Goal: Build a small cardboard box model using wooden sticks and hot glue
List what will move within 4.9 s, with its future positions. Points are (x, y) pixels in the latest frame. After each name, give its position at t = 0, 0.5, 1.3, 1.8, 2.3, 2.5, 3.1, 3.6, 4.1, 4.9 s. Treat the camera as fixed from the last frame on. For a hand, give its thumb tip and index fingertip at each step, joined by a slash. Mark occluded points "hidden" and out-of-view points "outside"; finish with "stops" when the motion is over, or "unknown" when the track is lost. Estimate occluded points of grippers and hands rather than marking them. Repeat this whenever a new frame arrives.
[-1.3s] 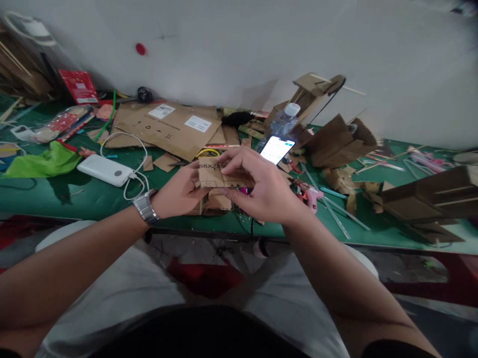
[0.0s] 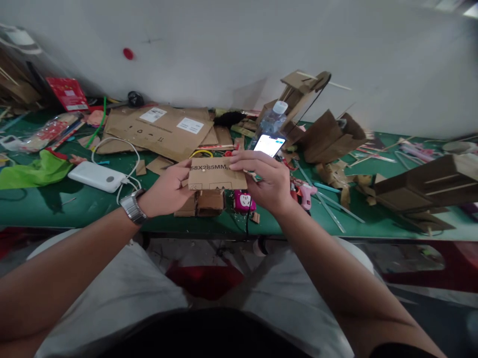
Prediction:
left hand: (211, 184)/(214, 184) (209, 183)/(215, 182) (208, 183)/(215, 179) (201, 180)/(201, 146) (193, 172)/(210, 170) (193, 173)/(211, 171) (190, 178)/(215, 168) (201, 205)/(213, 164) (205, 200)/(211, 155) (208, 199)/(208, 163)
right hand: (239, 169)/(228, 170) (239, 167)/(225, 168) (233, 175)/(224, 169) (235, 175)/(222, 169) (235, 178)/(222, 169) (234, 178)/(222, 168) (233, 179)/(223, 176) (233, 181)/(223, 177) (229, 186)/(218, 185) (217, 197)/(235, 181)

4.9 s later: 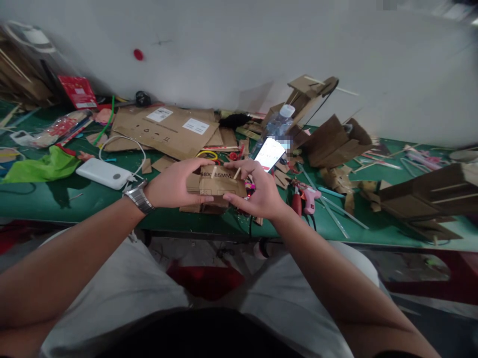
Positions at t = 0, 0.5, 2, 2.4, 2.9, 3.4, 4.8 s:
printed cardboard lid with two sticks: (218, 181) (217, 181) (215, 181) (215, 180) (215, 180) (214, 181) (223, 170)
left hand: (213, 199)/(214, 164) (213, 205)/(217, 163) (213, 205)/(214, 167) (213, 200)/(214, 166) (211, 201)/(213, 167) (211, 202)/(213, 167) (213, 188)/(211, 161)
right hand: (223, 197)/(242, 182) (221, 197)/(240, 184) (215, 197)/(239, 183) (215, 197)/(237, 183) (216, 198)/(238, 179) (215, 199)/(234, 178) (242, 170)/(236, 171)

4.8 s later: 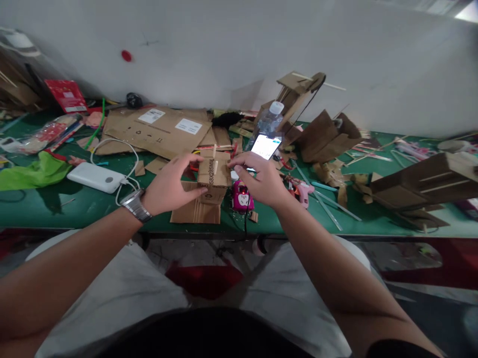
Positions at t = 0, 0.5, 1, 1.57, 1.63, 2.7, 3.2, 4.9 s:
printed cardboard lid with two sticks: (214, 169) (207, 165) (205, 169) (203, 173) (203, 174) (194, 165) (195, 166) (186, 168)
small cardboard box on flat base: (205, 199) (202, 194) (203, 202) (202, 203) (202, 203) (198, 194) (202, 193) (187, 195)
left hand: (206, 187)/(203, 161) (196, 176)/(197, 167) (205, 179)/(204, 169) (200, 181)/(195, 171) (200, 184)/(193, 156) (198, 175)/(200, 151) (199, 180)/(198, 153) (189, 181)/(190, 146)
right hand: (234, 168)/(228, 169) (226, 173)/(214, 162) (210, 189)/(213, 164) (207, 189)/(210, 167) (207, 190)/(210, 168) unknown

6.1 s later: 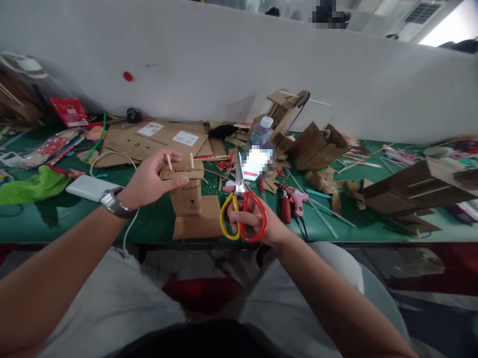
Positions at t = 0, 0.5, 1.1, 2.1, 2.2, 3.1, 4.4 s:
printed cardboard lid with two sticks: (181, 171) (190, 176) (193, 178) (195, 181) (195, 181) (176, 186) (212, 188)
small cardboard box on flat base: (189, 202) (195, 203) (199, 205) (200, 207) (200, 208) (184, 225) (202, 213)
red and yellow handled scissors: (241, 201) (221, 225) (225, 227) (229, 223) (228, 222) (242, 215) (238, 209)
left hand: (189, 179)/(180, 158) (198, 185)/(185, 166) (201, 188)/(191, 173) (202, 192)/(195, 177) (203, 191)/(195, 177) (169, 200)/(180, 172) (198, 209)/(204, 179)
right hand: (228, 214)/(226, 189) (209, 238)/(209, 222) (206, 235)/(205, 213) (221, 216)/(215, 214) (221, 216)/(215, 217) (235, 211)/(223, 205) (230, 208)/(224, 201)

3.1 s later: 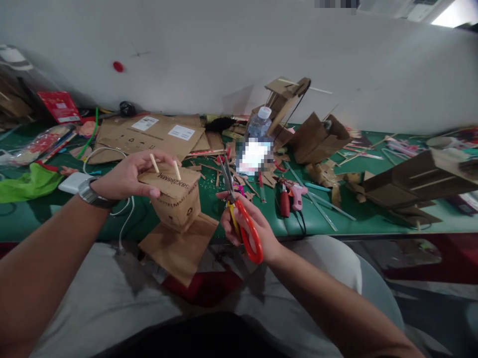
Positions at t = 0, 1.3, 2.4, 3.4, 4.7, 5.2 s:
printed cardboard lid with two sticks: (169, 181) (207, 182) (205, 181) (204, 174) stops
small cardboard box on flat base: (178, 221) (197, 208) (192, 203) (197, 197) stops
red and yellow handled scissors: (237, 210) (234, 204) (217, 226) (221, 247) (213, 228) (211, 229)
left hand: (161, 196)/(173, 167) (193, 205)/(200, 174) (184, 178)/(184, 183) (196, 178)/(189, 189) (188, 170)/(183, 173) (186, 169)/(184, 173)
right hand: (230, 206)/(218, 200) (225, 203)/(220, 196) (212, 223)/(199, 216) (209, 246)/(210, 252) (204, 221)/(200, 229) (201, 224)/(200, 230)

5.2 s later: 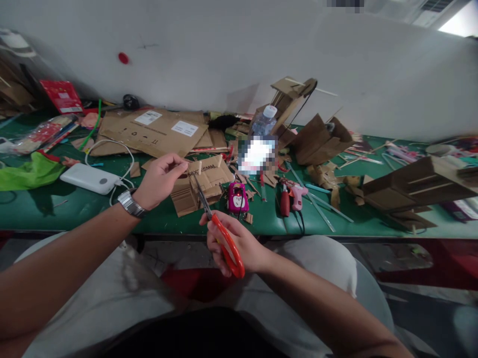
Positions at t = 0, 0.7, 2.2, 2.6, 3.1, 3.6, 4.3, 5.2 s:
red and yellow handled scissors: (214, 224) (214, 216) (211, 209) (213, 209) (216, 206) (215, 207) (218, 204) (215, 213)
left hand: (191, 164)/(188, 169) (190, 165)/(187, 169) (186, 164)/(188, 168) (186, 165)/(192, 162) (189, 165)/(194, 163) (192, 166)/(193, 163) (193, 170)/(195, 166) (188, 167)/(192, 158)
right hand: (206, 218)/(202, 225) (205, 212)/(202, 217) (194, 201)/(198, 219) (196, 220)/(200, 208) (206, 201)/(199, 202) (204, 198)/(193, 204) (202, 194)/(192, 204) (195, 208)/(198, 219)

